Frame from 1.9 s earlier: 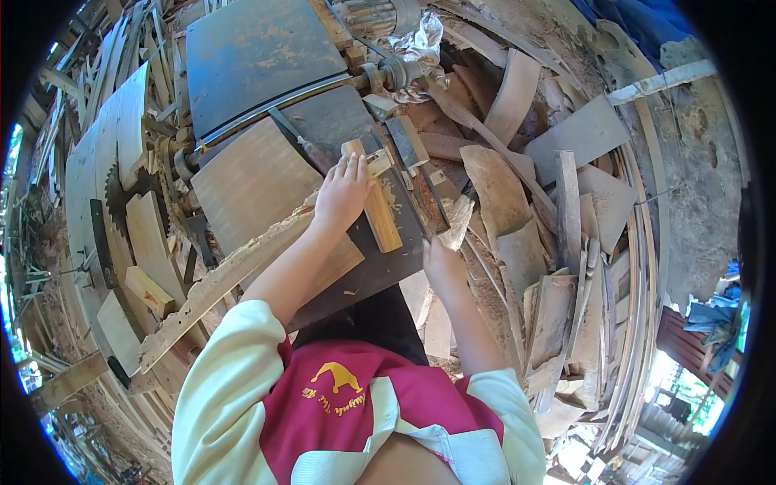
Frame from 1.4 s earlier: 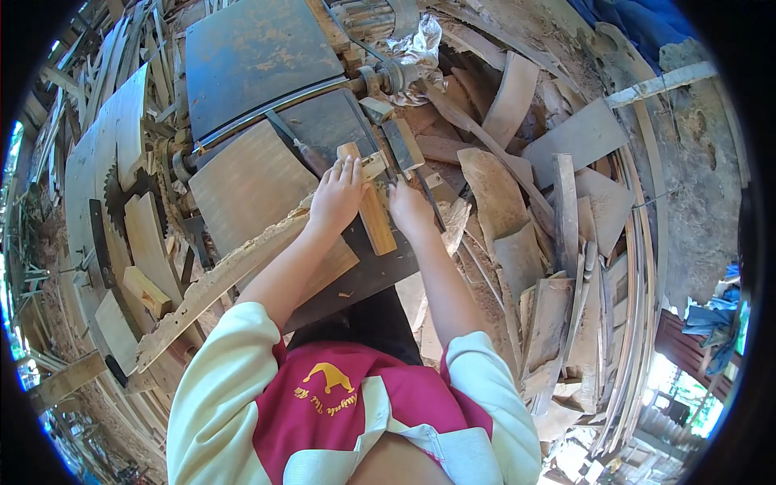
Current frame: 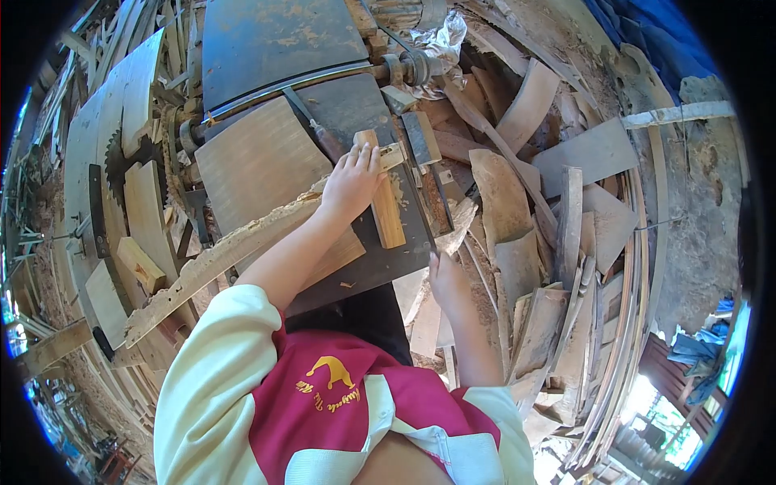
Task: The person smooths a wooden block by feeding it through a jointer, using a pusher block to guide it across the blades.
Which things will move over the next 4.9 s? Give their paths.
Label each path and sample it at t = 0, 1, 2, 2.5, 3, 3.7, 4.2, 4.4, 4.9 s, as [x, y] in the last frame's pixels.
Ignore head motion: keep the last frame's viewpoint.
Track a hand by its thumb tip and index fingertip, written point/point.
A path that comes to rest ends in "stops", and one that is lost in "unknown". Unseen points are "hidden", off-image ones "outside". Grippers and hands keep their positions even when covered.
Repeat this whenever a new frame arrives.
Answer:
thin dark hand saw: [421, 212] [419, 204] [408, 170] [416, 193] [401, 147] [413, 176] [425, 216] [417, 195] [425, 211]
right hand: [432, 254]/[436, 258] [428, 242]/[433, 248] [418, 205]/[425, 214] [424, 229]/[429, 236] [408, 180]/[413, 189] [420, 211]/[424, 218] [437, 260]/[442, 265] [429, 230]/[432, 237] [434, 248]/[437, 252]

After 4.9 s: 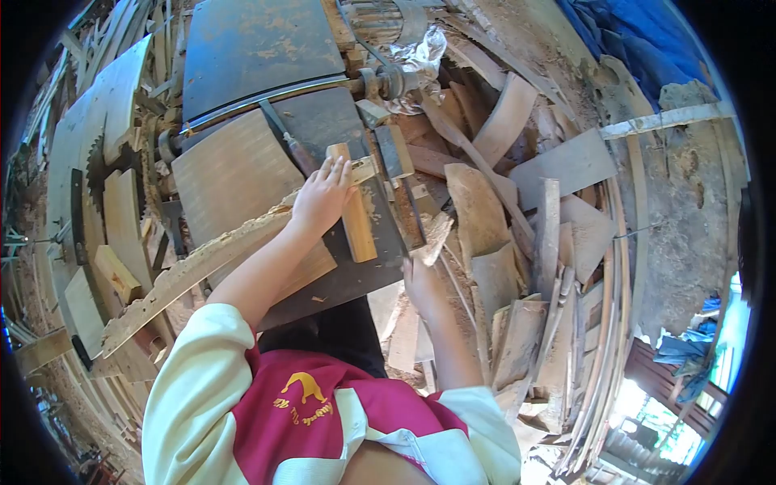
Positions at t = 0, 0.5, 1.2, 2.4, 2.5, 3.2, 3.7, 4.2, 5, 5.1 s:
long rough-edged wooden strip: [227, 249] [222, 249] [223, 248] [223, 247] [222, 249] [212, 255] [203, 265] [192, 271] [186, 289] [187, 291]
thin dark hand saw: [396, 224] [368, 150] [370, 155] [390, 219] [377, 181] [410, 209] [388, 228] [383, 224] [326, 151] [304, 119]
left hand: [353, 188]/[347, 162] [352, 188]/[344, 161] [352, 188]/[345, 162] [353, 187]/[345, 160] [353, 187]/[345, 160] [350, 185]/[346, 158] [202, 271]/[171, 222] [189, 290]/[173, 272] [194, 302]/[185, 285] [196, 299]/[186, 280]
right hand: [406, 261]/[409, 266] [377, 188]/[382, 197] [379, 193]/[384, 201] [400, 258]/[406, 265] [386, 215]/[391, 223] [414, 262]/[416, 266] [394, 271]/[404, 269] [391, 264]/[407, 251] [342, 166]/[343, 160] [306, 141]/[310, 133]

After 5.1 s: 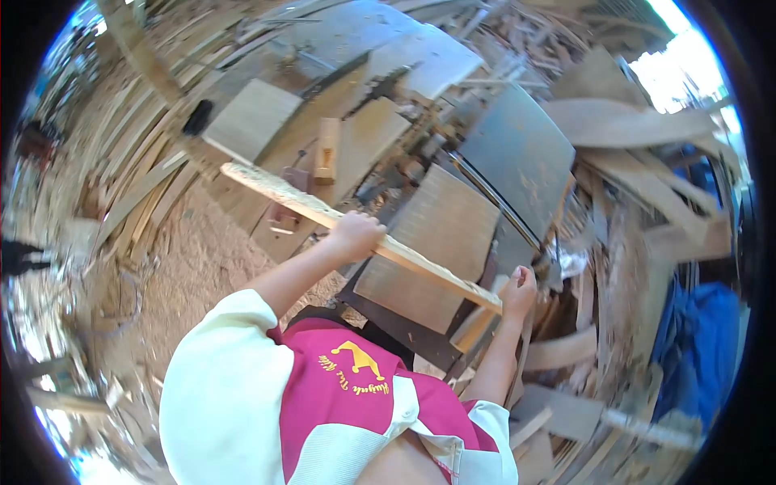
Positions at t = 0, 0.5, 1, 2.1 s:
long rough-edged wooden strip: [370, 239] [350, 236] [299, 227] [278, 111]
thin dark hand saw: [531, 261] [494, 250] [502, 247] [499, 312]
left hand: [369, 250]/[379, 234] [368, 251]/[383, 238] [290, 240]/[304, 217] [263, 145]/[244, 130]
right hand: [522, 271]/[523, 268] [488, 262]/[497, 262] [500, 259]/[502, 267] [481, 328]/[491, 323]

